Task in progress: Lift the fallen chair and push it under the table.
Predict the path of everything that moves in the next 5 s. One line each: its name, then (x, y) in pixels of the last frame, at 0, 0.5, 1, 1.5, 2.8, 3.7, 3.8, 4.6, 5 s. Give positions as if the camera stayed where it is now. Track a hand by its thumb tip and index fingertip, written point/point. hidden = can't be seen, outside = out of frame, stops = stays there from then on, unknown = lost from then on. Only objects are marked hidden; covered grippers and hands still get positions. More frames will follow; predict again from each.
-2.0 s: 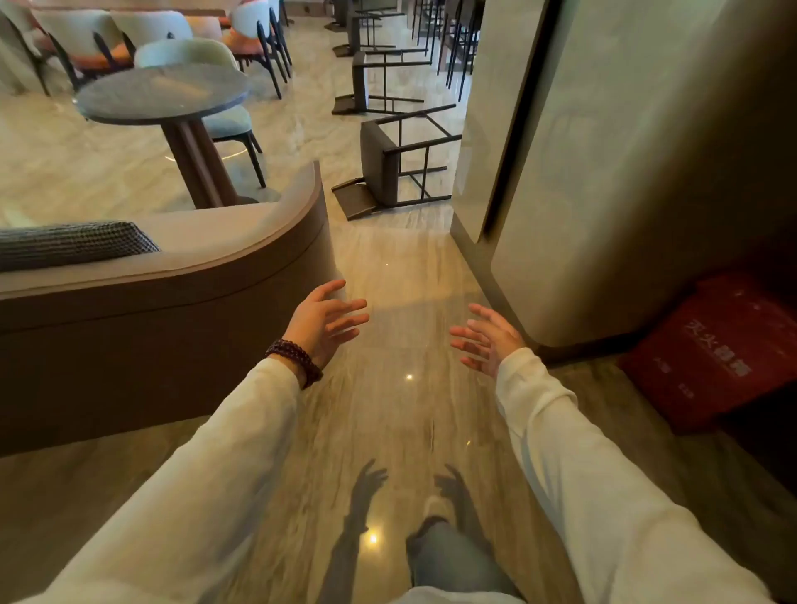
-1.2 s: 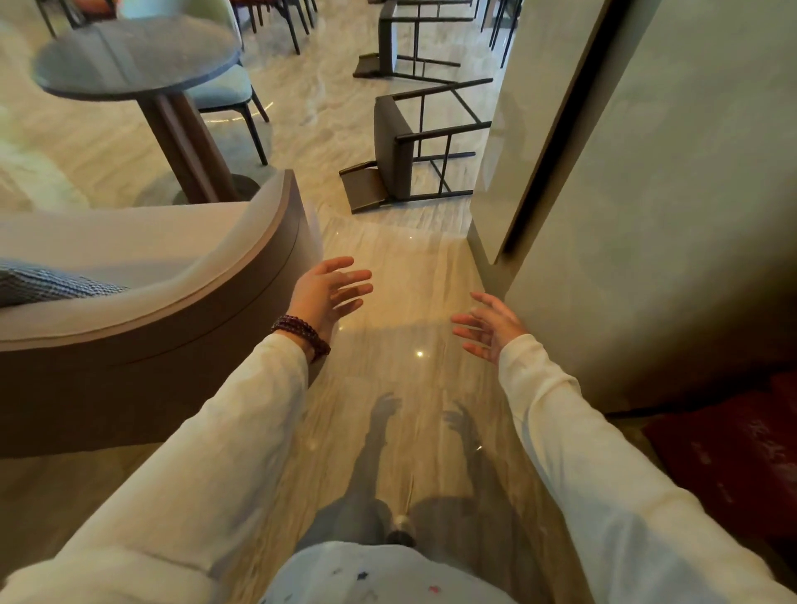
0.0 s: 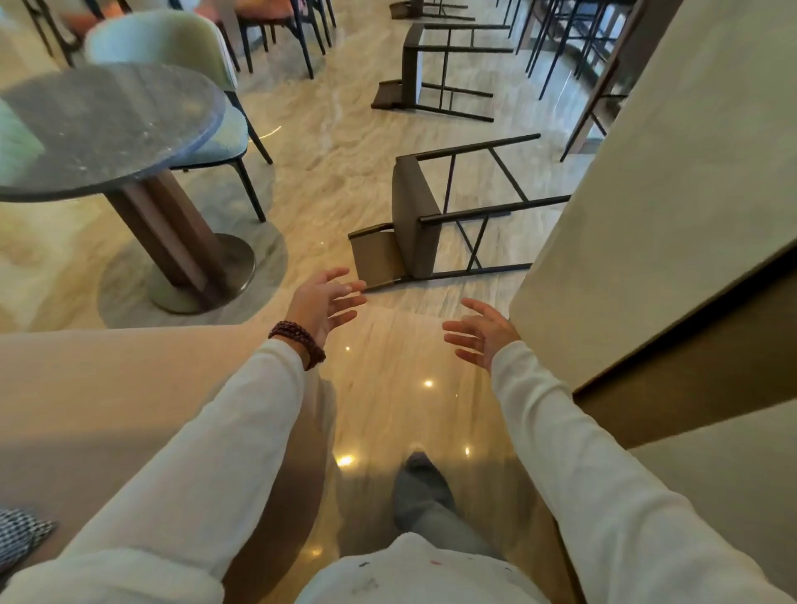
dark brown bar chair with black legs: (426, 222) (426, 222) (426, 222) (426, 222) (437, 227) (434, 224) (437, 219) (438, 196) (431, 170)
left hand: (348, 288)/(349, 270) (363, 191)/(363, 178) (331, 138)/(334, 127) (321, 128)/(323, 120) (351, 258)/(353, 256) (356, 274)/(359, 275) (359, 271)/(362, 274) (363, 244)/(360, 249) (371, 225)/(370, 228)
right hand: (462, 316)/(458, 301) (454, 219)/(451, 206) (407, 160)/(403, 151) (378, 146)/(375, 137) (363, 285)/(356, 284) (356, 289)/(350, 288) (354, 286)/(348, 284) (373, 257)/(365, 245) (377, 232)/(374, 226)

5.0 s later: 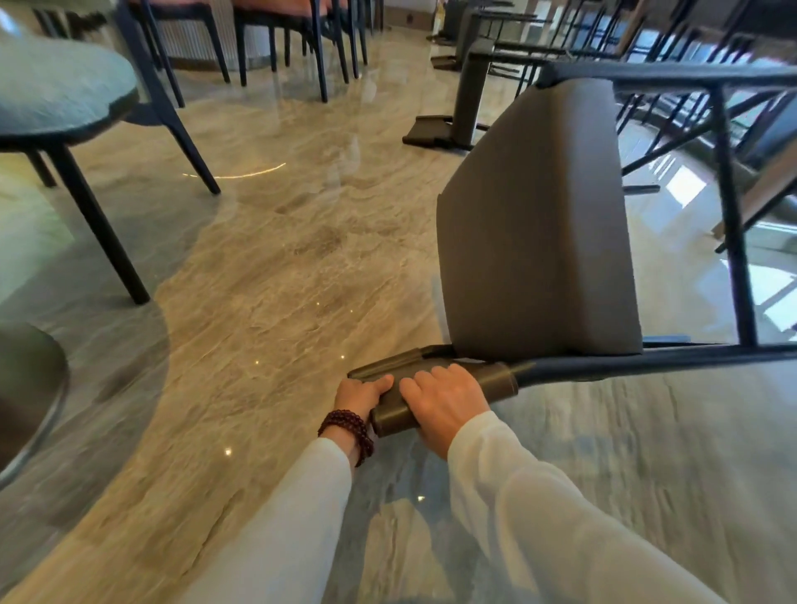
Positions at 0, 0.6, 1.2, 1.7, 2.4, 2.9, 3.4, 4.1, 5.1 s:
dark brown bar chair with black legs: (554, 237) (542, 256) (577, 158) outside outside outside outside outside outside
left hand: (393, 381)/(389, 388) (435, 381)/(436, 376) (476, 237)/(498, 236) outside outside outside outside outside outside
right hand: (413, 425)/(406, 396) (473, 372)/(457, 350) (533, 213)/(511, 201) outside outside outside outside outside outside

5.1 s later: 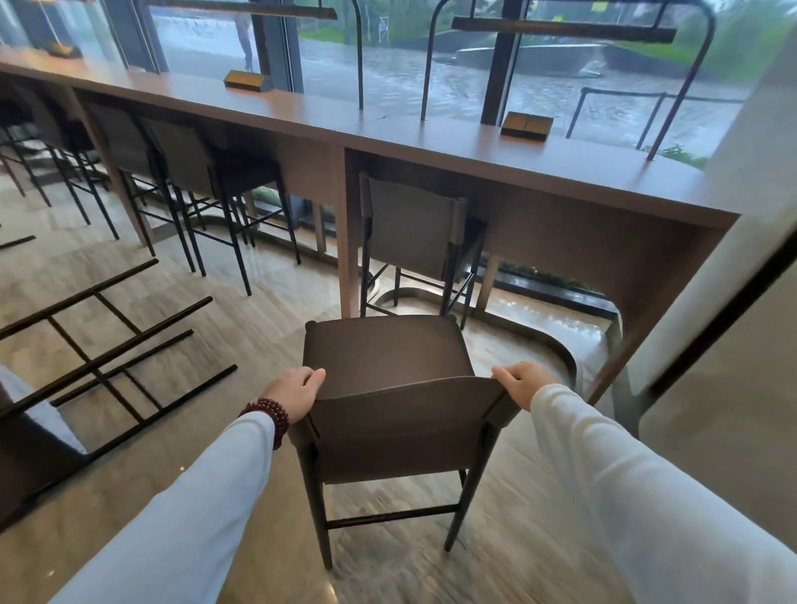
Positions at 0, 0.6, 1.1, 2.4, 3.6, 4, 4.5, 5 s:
dark brown bar chair with black legs: (392, 399) (388, 405) (393, 410) (512, 416) (530, 354) (529, 353) (530, 351) (487, 360)
left hand: (320, 366)/(315, 385) (314, 413)/(308, 429) (302, 428)/(308, 435) (455, 362)/(449, 367) (506, 278)/(505, 277) (506, 269)/(503, 274) (458, 250)/(457, 261) (261, 316)/(276, 324)
right hand: (495, 363)/(495, 372) (515, 379)/(513, 377) (520, 391)/(516, 390) (643, 444)/(647, 457) (647, 328)/(649, 330) (647, 318)/(651, 326) (616, 291)/(608, 319) (438, 318)/(441, 347)

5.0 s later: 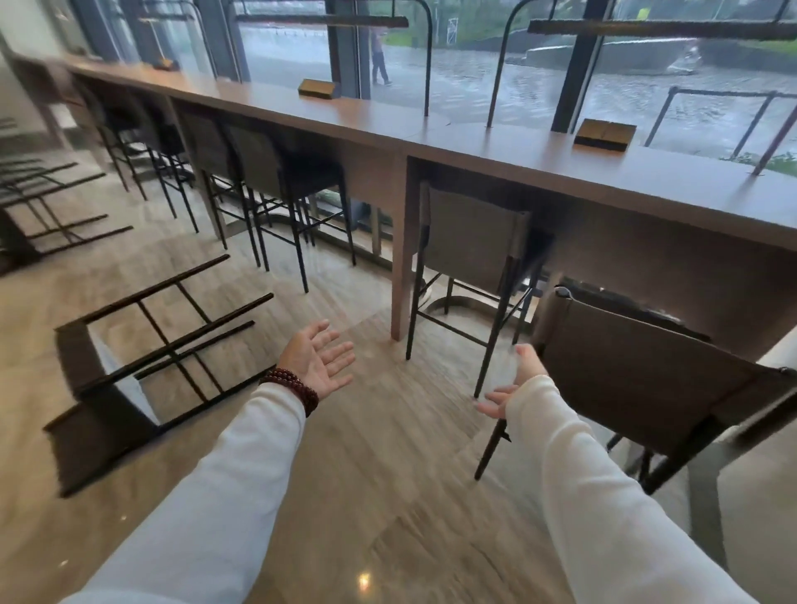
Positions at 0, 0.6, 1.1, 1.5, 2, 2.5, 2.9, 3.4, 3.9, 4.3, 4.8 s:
left hand: (325, 326)/(338, 334) (89, 400)/(122, 399) outside outside outside outside outside outside outside outside (50, 413)/(62, 413)
right hand: (501, 344)/(501, 373) (299, 340)/(316, 361) (98, 354)/(131, 373) outside/(7, 378) outside outside outside outside outside (10, 403)/(18, 400) (75, 460)/(86, 459)

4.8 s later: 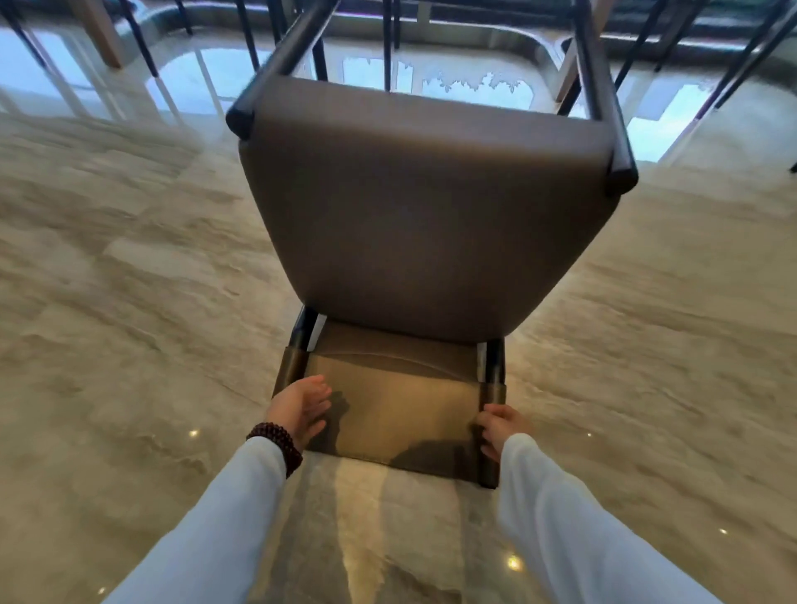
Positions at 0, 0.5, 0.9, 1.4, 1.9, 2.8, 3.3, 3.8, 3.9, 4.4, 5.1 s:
dark brown bar chair with black legs: (423, 212) (423, 212) (423, 212) (427, 211) (471, 2) outside outside outside outside outside outside
left hand: (323, 391)/(330, 380) (326, 421)/(331, 418) (308, 426)/(309, 425) (305, 440)/(309, 426) (262, 331)/(277, 320) outside outside outside outside outside outside
right hand: (477, 422)/(478, 413) (474, 443)/(495, 442) (482, 429)/(493, 446) (490, 426)/(500, 443) (574, 354)/(579, 363) outside outside outside outside outside outside

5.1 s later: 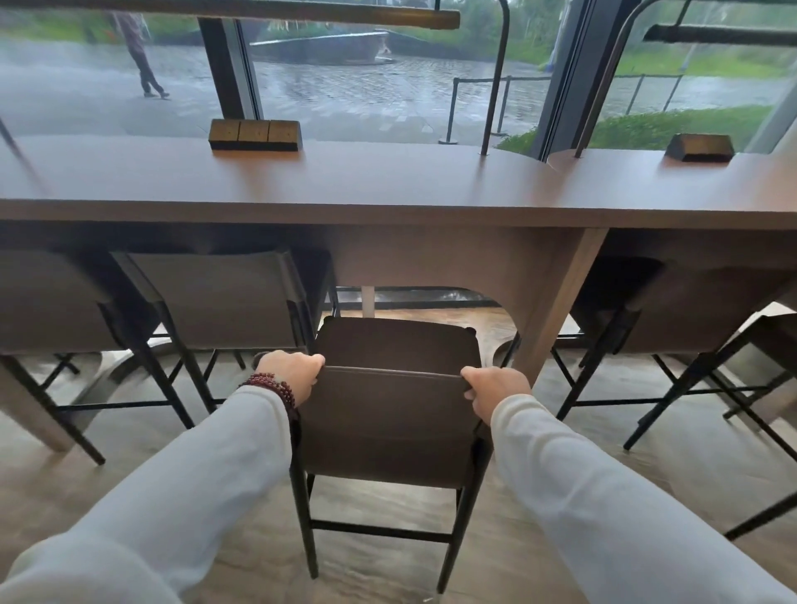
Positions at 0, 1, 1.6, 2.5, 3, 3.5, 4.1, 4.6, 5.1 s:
dark brown bar chair with black legs: (392, 392) (403, 373) (416, 338) (416, 323) (413, 320) (409, 319) (409, 319) hidden hidden
left hand: (309, 369)/(312, 365) (333, 303)/(339, 301) (339, 303)/(346, 302) (351, 297)/(366, 262) (350, 294)/(359, 260) (316, 309)/(319, 277) (19, 449)/outside outside unknown
right hand: (470, 385)/(469, 386) (466, 317)/(464, 316) (470, 312)/(466, 318) (466, 311)/(465, 270) (455, 293)/(449, 255) (409, 301)/(403, 264) (141, 372)/(147, 332) outside outside

